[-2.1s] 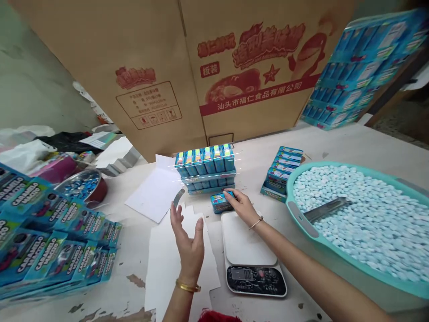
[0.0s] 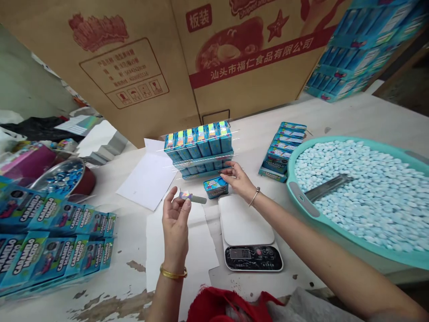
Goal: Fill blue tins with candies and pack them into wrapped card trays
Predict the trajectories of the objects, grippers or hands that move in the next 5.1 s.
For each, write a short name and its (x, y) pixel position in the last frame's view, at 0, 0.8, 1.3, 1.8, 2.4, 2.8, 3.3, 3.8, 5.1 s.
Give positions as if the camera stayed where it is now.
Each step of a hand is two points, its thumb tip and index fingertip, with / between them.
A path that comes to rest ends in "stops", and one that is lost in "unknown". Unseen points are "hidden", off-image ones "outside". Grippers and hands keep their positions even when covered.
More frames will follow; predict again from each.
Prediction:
holographic sticker strip: (193, 198) (180, 185) (183, 182) (186, 180) (222, 192) (218, 183) (221, 177) (222, 179) (284, 149)
small blue candy tin: (216, 187) (217, 187) (217, 185) (218, 185) (218, 185) (218, 185) (218, 183) (219, 184) (286, 152)
left hand: (189, 199)/(178, 187) (202, 192)/(176, 177) (220, 179)/(184, 172) (204, 180)/(171, 180) (214, 188)/(205, 183) (214, 183)/(210, 181) (212, 180)/(213, 183) (213, 182)/(211, 183) (285, 158)/(291, 146)
right hand: (221, 174)/(225, 164) (238, 188)/(235, 185) (224, 176)/(233, 161) (232, 176)/(237, 167) (233, 185)/(231, 195) (231, 183)/(228, 191) (231, 172)/(230, 181) (229, 174)/(230, 183) (289, 196)/(286, 183)

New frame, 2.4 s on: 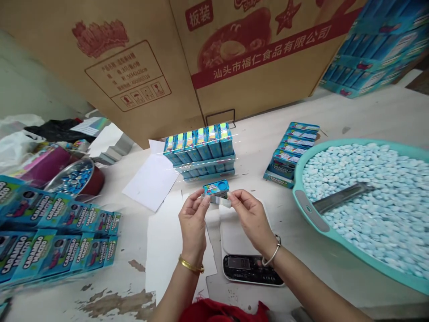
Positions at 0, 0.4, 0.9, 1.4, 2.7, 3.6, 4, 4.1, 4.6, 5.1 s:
holographic sticker strip: (219, 200) (216, 190) (220, 183) (222, 185) (289, 155) hidden hidden hidden hidden hidden
small blue candy tin: (217, 191) (217, 191) (218, 189) (219, 189) (292, 158) stops
card tray of blue tins: (292, 154) (292, 154) (292, 154) (292, 154) (292, 154) (293, 139) (288, 148) stops
teal basin of candies with scoop: (370, 206) (370, 206) (370, 206) (370, 206) (370, 206) (370, 206) (370, 206) (370, 206) (388, 179) (419, 192)
left hand: (210, 196)/(202, 189) (211, 191)/(208, 188) (211, 186)/(212, 189) (212, 187)/(211, 188) (289, 165)/(297, 152) (297, 162)/(315, 153) (320, 193)/(334, 167) (332, 219)/(334, 195) (425, 189)/(402, 187) (313, 217)/(291, 197)
right hand: (229, 194)/(228, 203) (228, 191)/(226, 199) (230, 178)/(230, 187) (229, 180)/(231, 189) (294, 206)/(291, 191) (294, 193)/(293, 177) (385, 273)/(395, 264) (404, 274)/(408, 270) (408, 301)/(384, 299) outside

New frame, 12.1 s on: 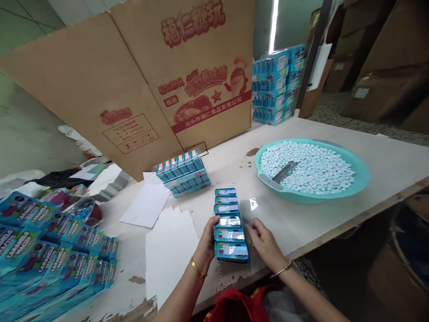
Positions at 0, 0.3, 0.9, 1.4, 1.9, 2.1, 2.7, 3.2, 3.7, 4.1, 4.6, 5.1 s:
card tray of blue tins: (229, 225) (221, 243) (199, 292) (210, 287) (209, 288) (207, 284) (213, 281) (214, 254) (215, 262) stops
clear plastic wrap sleeve: (253, 207) (230, 201) (238, 220) (240, 214) (241, 213) (242, 210) (247, 208) (251, 197) (234, 202) (229, 197) (228, 199) (224, 203)
right hand: (249, 223)/(249, 229) (230, 220)/(224, 219) (230, 244)/(224, 239) (229, 232)/(223, 233) (233, 229)/(229, 231) (232, 232)/(228, 235) (236, 226)/(231, 228) (234, 213)/(229, 215) (246, 236)/(239, 220) (242, 217)/(243, 224) (241, 225)/(240, 233) (234, 230)/(234, 236)

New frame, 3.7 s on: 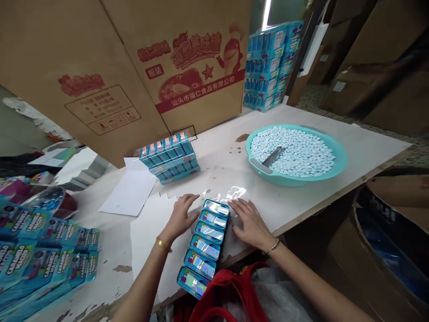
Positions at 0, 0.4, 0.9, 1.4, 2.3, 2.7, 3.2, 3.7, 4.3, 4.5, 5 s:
card tray of blue tins: (204, 248) (204, 248) (205, 249) (202, 249) (202, 260) (203, 257) (191, 274) (205, 232) (205, 213) (216, 201) (217, 196)
clear plastic wrap sleeve: (223, 188) (218, 184) (218, 186) (213, 189) (205, 204) (207, 228) (189, 265) (205, 234) (205, 215) (216, 200) (217, 193)
left hand: (199, 210)/(201, 198) (204, 198)/(203, 203) (203, 200)/(203, 207) (196, 208)/(198, 210) (191, 230)/(188, 237) (190, 245)/(186, 251) outside (202, 286)/(196, 277) (221, 251)/(218, 247) (255, 249)/(245, 224) (189, 188)/(187, 194)
right hand: (234, 221)/(228, 205) (232, 202)/(232, 209) (231, 210)/(230, 218) (224, 216)/(223, 222) (225, 228)/(227, 237) (225, 249)/(227, 256) (232, 281)/(239, 292) (235, 265)/(230, 243) (233, 233)/(225, 226) (248, 204)/(244, 197) (243, 191)/(247, 200)

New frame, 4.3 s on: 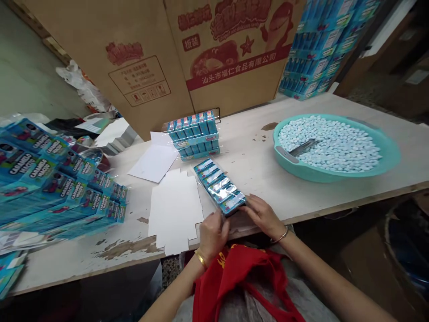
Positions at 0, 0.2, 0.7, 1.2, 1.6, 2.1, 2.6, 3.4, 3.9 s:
card tray of blue tins: (219, 187) (232, 178) (234, 173) (235, 178) (237, 176) (237, 174) (243, 177) (179, 96) (185, 107)
clear plastic wrap sleeve: (219, 187) (232, 176) (235, 169) (237, 174) (239, 173) (240, 170) (245, 173) (179, 95) (184, 104)
left hand: (229, 219)/(227, 216) (263, 223)/(257, 200) (208, 160)/(205, 167) (212, 164)/(205, 172) (212, 164)/(203, 171) (212, 160)/(204, 169) (216, 164)/(208, 173) (148, 91)/(142, 102) (150, 115)/(151, 125)
right hand: (243, 206)/(237, 200) (264, 184)/(260, 179) (263, 169)/(264, 180) (279, 170)/(284, 185) (275, 181)/(271, 193) (277, 179)/(276, 189) (281, 181)/(282, 188) (207, 79)/(216, 83) unknown

